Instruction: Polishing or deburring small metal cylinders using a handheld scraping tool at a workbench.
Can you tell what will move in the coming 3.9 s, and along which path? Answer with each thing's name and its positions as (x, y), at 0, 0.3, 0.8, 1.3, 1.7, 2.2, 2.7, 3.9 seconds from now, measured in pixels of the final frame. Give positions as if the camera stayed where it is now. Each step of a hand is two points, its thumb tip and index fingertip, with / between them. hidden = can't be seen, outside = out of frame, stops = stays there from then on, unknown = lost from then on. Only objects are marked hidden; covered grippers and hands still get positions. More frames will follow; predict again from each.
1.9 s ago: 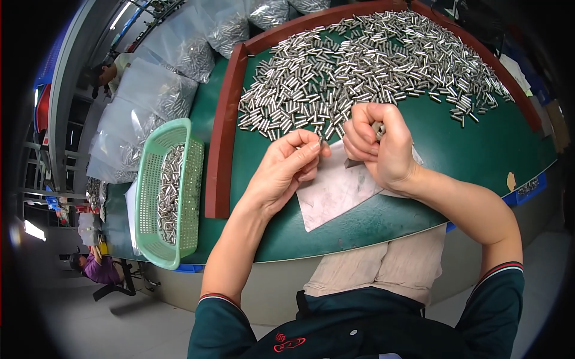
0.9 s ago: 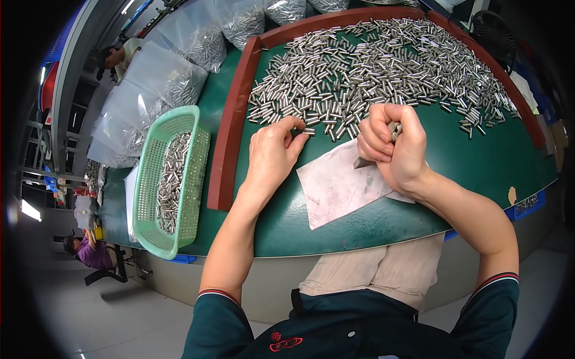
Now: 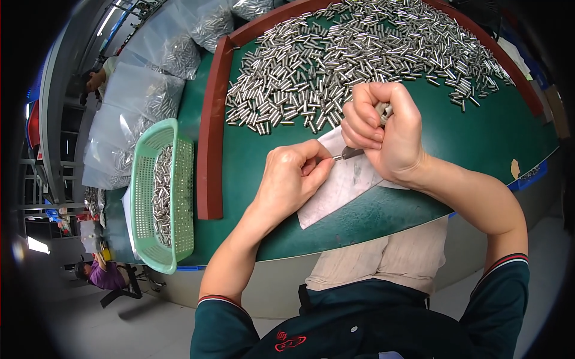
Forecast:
handheld metal scraping tool: (369, 132) (367, 135) (360, 141) (363, 140) (363, 138) hidden hidden (363, 135)
small metal cylinder: (336, 158) (335, 158) (335, 158) (337, 156) (311, 135) (309, 135) hidden hidden
small metal cylinder: hidden hidden hidden hidden hidden hidden (287, 123) (331, 156)
left hand: (325, 162)/(322, 161) (325, 163)/(320, 162) (325, 163)/(320, 165) (324, 158)/(319, 160) (302, 135)/(309, 131) (300, 130)/(312, 126) (283, 125)/(278, 123) (325, 160)/(318, 159)
right hand: (369, 87)/(377, 121) (366, 90)/(375, 123) (357, 104)/(367, 137) (354, 99)/(365, 135) (357, 95)/(369, 128) unknown

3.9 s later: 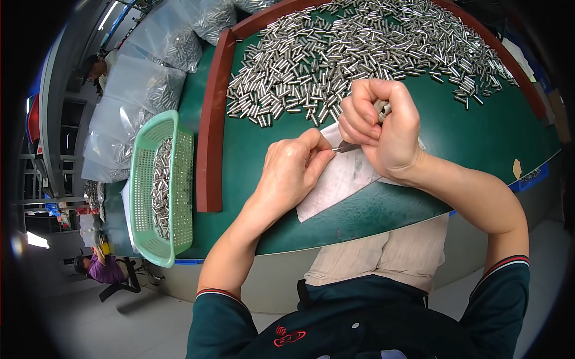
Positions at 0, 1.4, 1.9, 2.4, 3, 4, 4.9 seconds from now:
small metal cylinder: hidden (295, 115) (333, 149) (332, 148) (332, 146) hidden hidden
left hand: (327, 154)/(320, 153) (289, 120)/(285, 119) (323, 153)/(319, 153) unknown

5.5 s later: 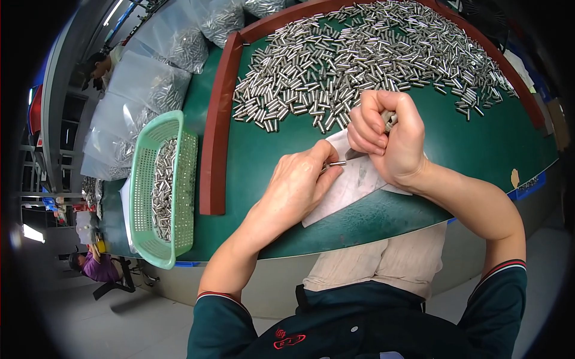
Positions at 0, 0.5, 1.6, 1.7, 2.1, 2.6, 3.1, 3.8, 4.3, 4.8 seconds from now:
handheld metal scraping tool: (372, 137) (372, 143) (367, 145) (368, 143) (367, 144) (369, 140) (367, 139) (359, 140) (354, 137) (377, 138)
small metal cylinder: (337, 163) (339, 163) (315, 131) (313, 132) hidden hidden hidden hidden hidden hidden
pair of small metal cylinders: hidden hidden hidden hidden hidden hidden hidden hidden (277, 132) (294, 132)
left hand: (332, 167)/(326, 163) (331, 167)/(324, 164) (306, 132)/(311, 137) (305, 130)/(315, 132) (178, 107)/(190, 106) (242, 117)/(237, 119) (262, 129)/(263, 123) (271, 127)/(270, 123) (272, 133)/(271, 127) (286, 137)/(283, 133)
right hand: (374, 94)/(382, 127) (377, 98)/(385, 134) (366, 102)/(375, 138) (367, 100)/(376, 135) (367, 99)/(379, 135) (369, 96)/(381, 130) (364, 91)/(371, 126) (350, 85)/(350, 118) (346, 82)/(348, 115) (371, 92)/(380, 124)

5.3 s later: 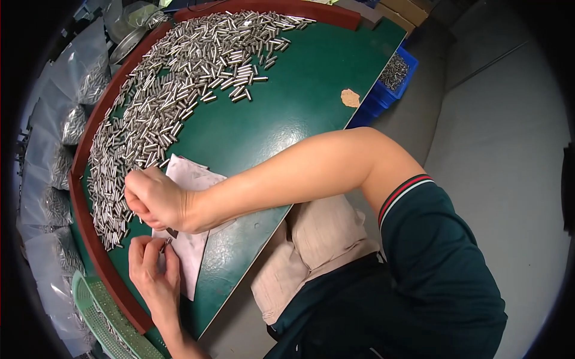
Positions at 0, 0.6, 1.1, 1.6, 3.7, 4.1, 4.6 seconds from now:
pair of small metal cylinders: (167, 243) (173, 239) (172, 237) (173, 238) (170, 233) (144, 229) (140, 234)
left hand: (163, 250)/(159, 245) (174, 245)/(169, 242) (172, 245)/(169, 243) (173, 245)/(170, 243) (170, 244)/(166, 246) (144, 235)/(150, 231) (128, 237)/(144, 223)
right hand: (124, 180)/(141, 208) (125, 178)/(149, 204) (128, 183)/(153, 207) (129, 191)/(155, 212) (131, 195)/(152, 211) (129, 182)/(150, 202) unknown

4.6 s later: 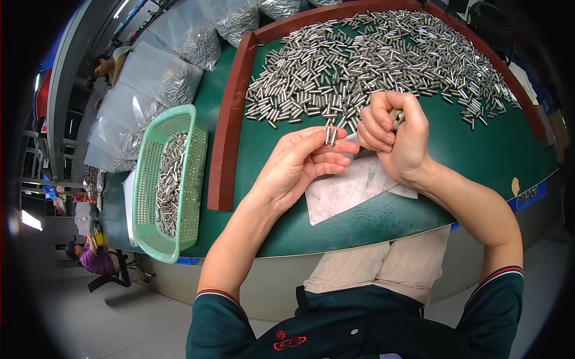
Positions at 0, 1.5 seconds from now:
left hand: (320, 128)/(340, 133) (294, 109)/(300, 114)

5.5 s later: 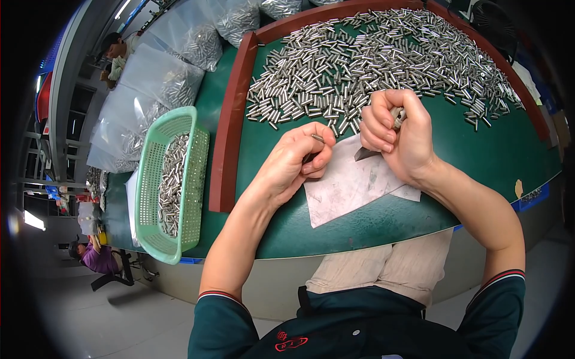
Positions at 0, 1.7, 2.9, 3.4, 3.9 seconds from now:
small metal cylinder: hidden (337, 132) (348, 160) (352, 156) (352, 155)
left hand: (321, 147)/(328, 144) (333, 136)/(340, 147) (348, 165)/(345, 156) (343, 159)/(338, 157) (342, 159)/(338, 157)

